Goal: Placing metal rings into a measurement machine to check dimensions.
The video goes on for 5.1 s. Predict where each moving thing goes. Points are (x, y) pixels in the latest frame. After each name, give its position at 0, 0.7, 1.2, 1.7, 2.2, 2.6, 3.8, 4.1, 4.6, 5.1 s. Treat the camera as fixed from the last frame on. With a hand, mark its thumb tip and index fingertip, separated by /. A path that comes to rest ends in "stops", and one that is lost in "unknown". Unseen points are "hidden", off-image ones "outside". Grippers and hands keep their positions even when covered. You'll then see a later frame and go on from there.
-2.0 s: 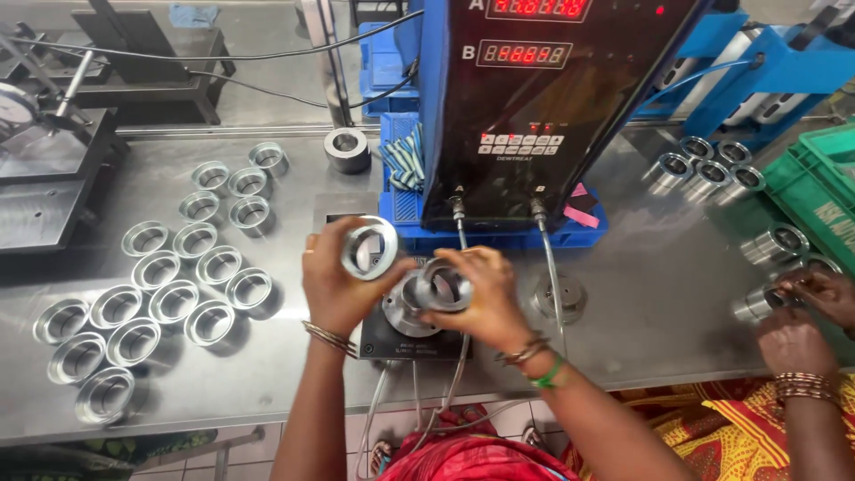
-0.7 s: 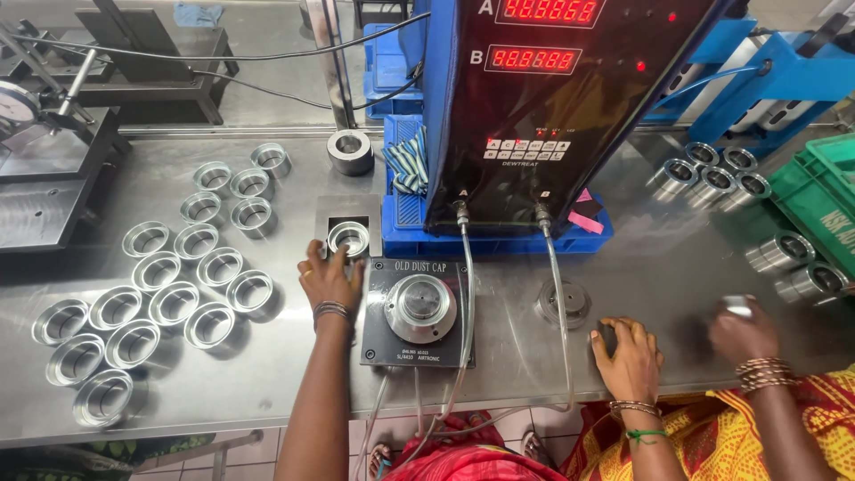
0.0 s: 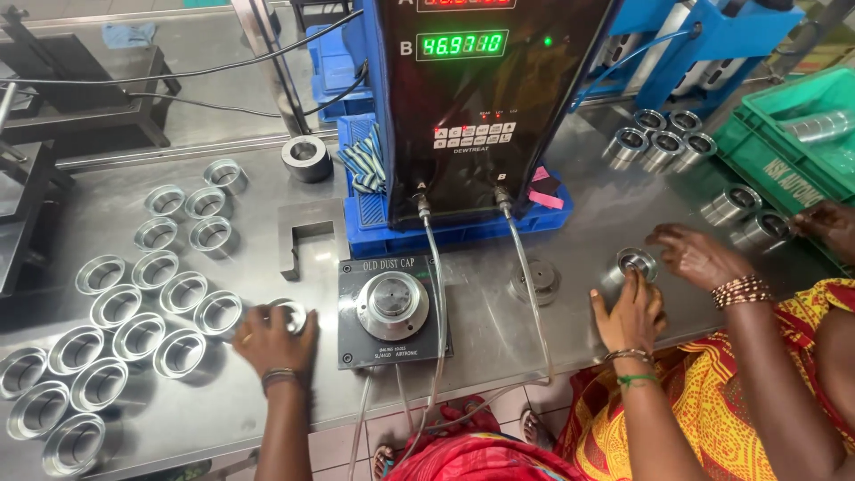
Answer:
shiny metal ring: (286, 318) (251, 330) (201, 348) stops
shiny metal ring: (393, 297) (393, 297) (387, 301) (390, 300) (389, 301) (390, 298) (307, 314) (315, 283) (310, 256) (290, 311)
shiny metal ring: (633, 266) (608, 293) (533, 276) (537, 276) (532, 275) (529, 277) (393, 302) stops
shiny metal ring: hidden hidden hidden hidden hidden (618, 266) (618, 266) (614, 270) (608, 309) (528, 280)
left hand: (313, 316)/(286, 313) (271, 301)/(244, 298) (382, 288)/(376, 284) (385, 285)/(377, 281) (387, 285)/(378, 281) (387, 284)/(378, 277) (334, 319)/(300, 309) (333, 307)/(307, 293) (326, 277)/(308, 265) (320, 311)/(289, 321)
right hand: (592, 293)/(630, 268) (577, 296)/(611, 275) (514, 295)/(533, 253) (527, 306)/(535, 252) (521, 294)/(533, 253) (511, 296)/(534, 253) (398, 316)/(414, 255) (577, 296)/(604, 274) (579, 321)/(618, 290) (510, 293)/(538, 251)

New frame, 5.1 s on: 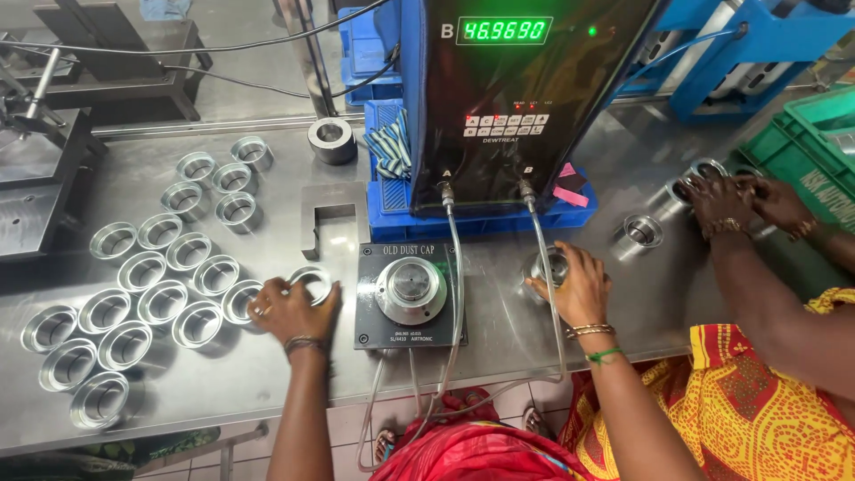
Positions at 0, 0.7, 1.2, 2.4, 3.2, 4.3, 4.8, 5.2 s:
shiny metal ring: (310, 286) (250, 299) (243, 299) (243, 299) (243, 299) (243, 299) (243, 299) (206, 293)
shiny metal ring: (412, 282) (412, 282) (412, 282) (374, 249) (336, 254) (294, 301) (282, 298) (255, 286)
shiny metal ring: (549, 271) (550, 272) (550, 274) (568, 266) (411, 277) stops
shiny metal ring: (640, 234) (640, 234) (640, 234) (640, 234) (640, 234) (622, 289) (550, 268) (554, 273)
left hand: (338, 288)/(308, 296) (293, 290)/(264, 290) (411, 296)/(386, 270) (405, 267)/(361, 236) (349, 278)/(324, 260) (323, 308)/(289, 308) (311, 308)/(275, 313) (291, 297)/(254, 301)
right hand: (529, 284)/(561, 243) (545, 289)/(550, 244) (545, 291)/(548, 248) (544, 280)/(578, 248) (394, 313)/(411, 240) (593, 292)/(635, 272) (530, 286)/(556, 244) (542, 298)/(551, 253)

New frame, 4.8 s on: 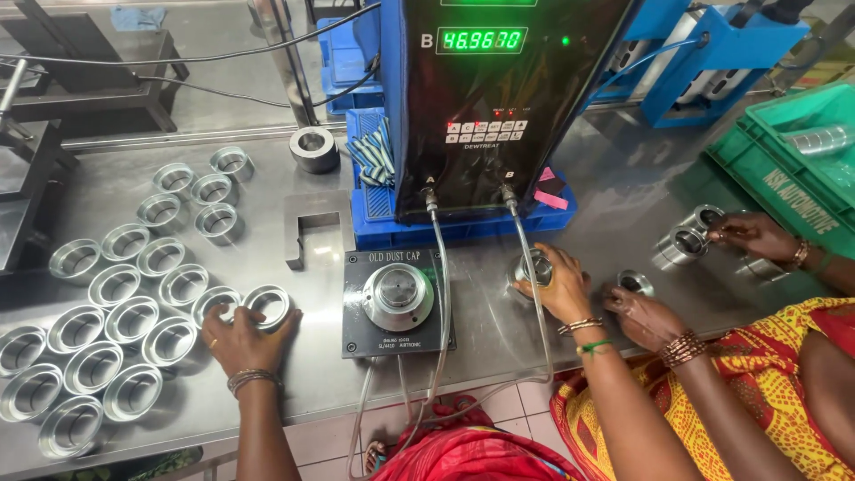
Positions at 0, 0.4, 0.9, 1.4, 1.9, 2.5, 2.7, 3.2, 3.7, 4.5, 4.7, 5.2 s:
shiny metal ring: (216, 307) (188, 305) (179, 311) stops
shiny metal ring: (267, 307) (239, 295) (213, 293) stops
shiny metal ring: (397, 289) (397, 289) (405, 291) (337, 236) (318, 282) (321, 255) (323, 243) (311, 288) (233, 318) (218, 325) stops
shiny metal ring: (534, 269) (538, 273) (550, 269) (424, 273) (397, 286) (397, 291) (397, 291) (397, 291) (397, 291) (400, 287) (358, 249) (308, 291)
shiny metal ring: (632, 286) (632, 286) (632, 286) (632, 286) (632, 286) (617, 293) (616, 316) (557, 276) (528, 278) (519, 260) (426, 284) (397, 291)
left hand: (297, 317)/(260, 324) (276, 306)/(239, 312) (430, 324)/(394, 266) (376, 258)/(317, 221) (344, 289)/(304, 272) (326, 281)/(304, 262) (328, 266)/(308, 247) (338, 299)/(310, 299) (272, 323)/(236, 335) (427, 313)/(397, 260) (399, 268)/(352, 225) (340, 296)/(302, 279)
right hand: (516, 287)/(539, 245) (527, 298)/(534, 253) (526, 283)/(556, 243) (404, 303)/(421, 239) (381, 318)/(389, 258) (591, 326)/(615, 308) (588, 326)/(631, 306) (534, 288)/(571, 254) (524, 307)/(532, 252) (494, 283)/(521, 230) (406, 321)/(416, 254) (406, 289)/(421, 234)

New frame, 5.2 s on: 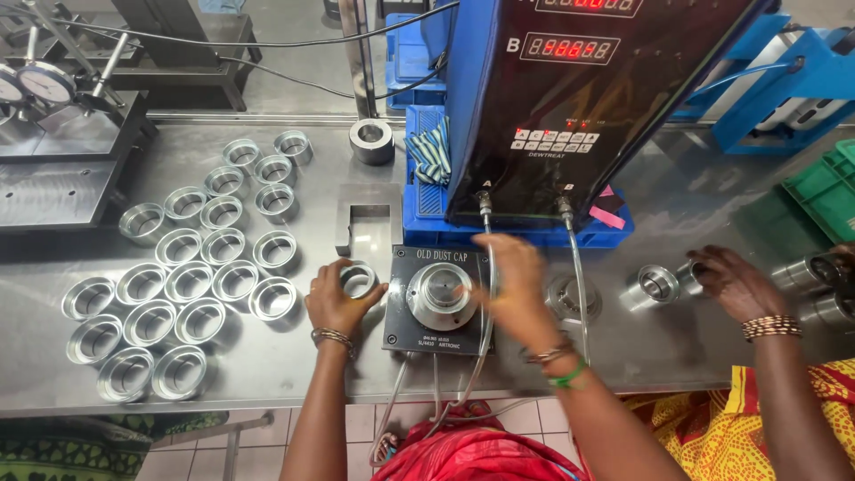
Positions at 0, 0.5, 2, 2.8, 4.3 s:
shiny metal ring: (355, 279) (368, 247) (371, 231) (342, 279) (280, 277)
shiny metal ring: (653, 283) (647, 312) (645, 319) (578, 290) (620, 270)
left hand: (386, 289)/(352, 267) (380, 272)/(358, 252) (385, 259)/(374, 244) (366, 291)/(342, 286) (456, 336)/(430, 267)
right hand: (458, 290)/(478, 238) (619, 328)/(653, 317) (614, 327)/(662, 304) (558, 309)/(590, 270) (592, 276)/(628, 251)

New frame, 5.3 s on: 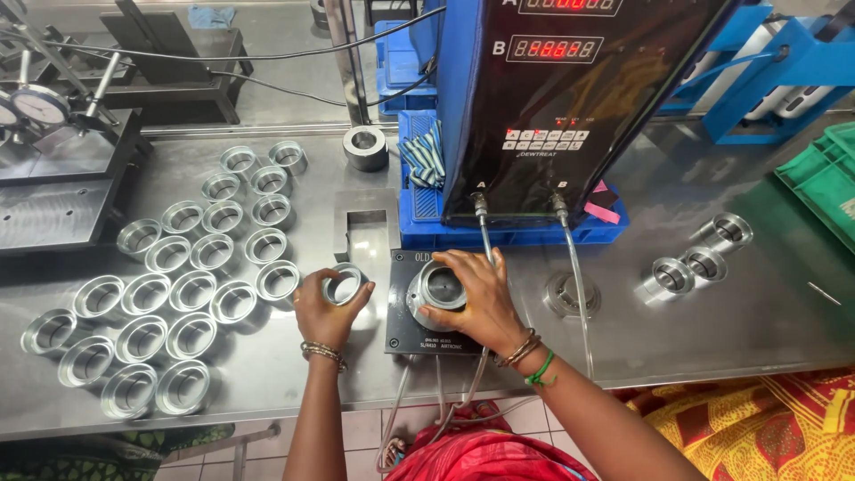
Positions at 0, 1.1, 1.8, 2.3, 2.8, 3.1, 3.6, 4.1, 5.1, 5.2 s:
shiny metal ring: (343, 285) (369, 236) (320, 288) (306, 291) (298, 296) stops
shiny metal ring: (444, 286) (440, 291) (440, 291) (440, 291) (448, 293) (444, 289) (339, 271) (370, 277) (365, 253) (362, 264)
shiny metal ring: (669, 277) (669, 277) (599, 293) (576, 293) (611, 274) (566, 267) (441, 287) stops
shiny metal ring: (704, 265) (704, 265) (704, 265) (704, 265) (704, 265) (704, 265) (704, 265) (703, 272) (666, 310) (663, 310)
left hand: (372, 287)/(338, 279) (378, 257)/(357, 241) (343, 298)/(325, 290) (329, 294)/(319, 287) (479, 329)/(447, 266) (477, 313)/(445, 265) (371, 273)/(332, 256) (389, 295)/(374, 279) (380, 272)/(365, 261) (379, 287)/(360, 275)
right hand: (423, 313)/(436, 256) (644, 316)/(674, 297) (570, 308)/(602, 270) (563, 321)/(565, 268) (576, 291)/(610, 257) (537, 290)/(573, 235) (424, 319)/(435, 255) (627, 270)/(662, 246) (627, 319)/(677, 302) (629, 317)/(676, 299)

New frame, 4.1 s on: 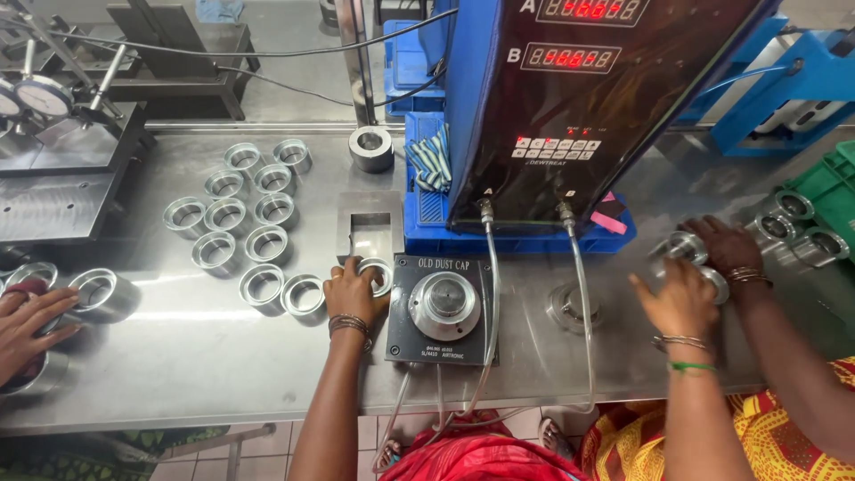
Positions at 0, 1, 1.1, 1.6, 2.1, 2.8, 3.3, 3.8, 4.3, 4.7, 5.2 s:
shiny metal ring: (373, 278) (369, 254) (366, 265) (286, 282) (263, 288) stops
shiny metal ring: (708, 285) (665, 323) (662, 323) (633, 314) (584, 301) (581, 306) (585, 306) (593, 305) (594, 306) (591, 307) (631, 275)
left hand: (392, 296)/(377, 280) (384, 273)/(369, 262) (382, 288)/(363, 276) (313, 296)/(281, 286) (411, 294)/(400, 282) (432, 281)/(429, 276) (434, 283)/(430, 278) (437, 281)/(431, 277) (440, 283)/(431, 280) (462, 297)/(431, 272) (476, 318)/(445, 271)
right hand: (631, 280)/(667, 257) (630, 328)/(680, 313) (631, 326)/(679, 310) (723, 282)/(723, 254) (563, 313)/(601, 278) (572, 326)/(567, 286) (568, 323)/(586, 286) (577, 320)/(600, 281) (571, 320)/(599, 280) (566, 327)/(595, 279) (602, 280)/(633, 258)

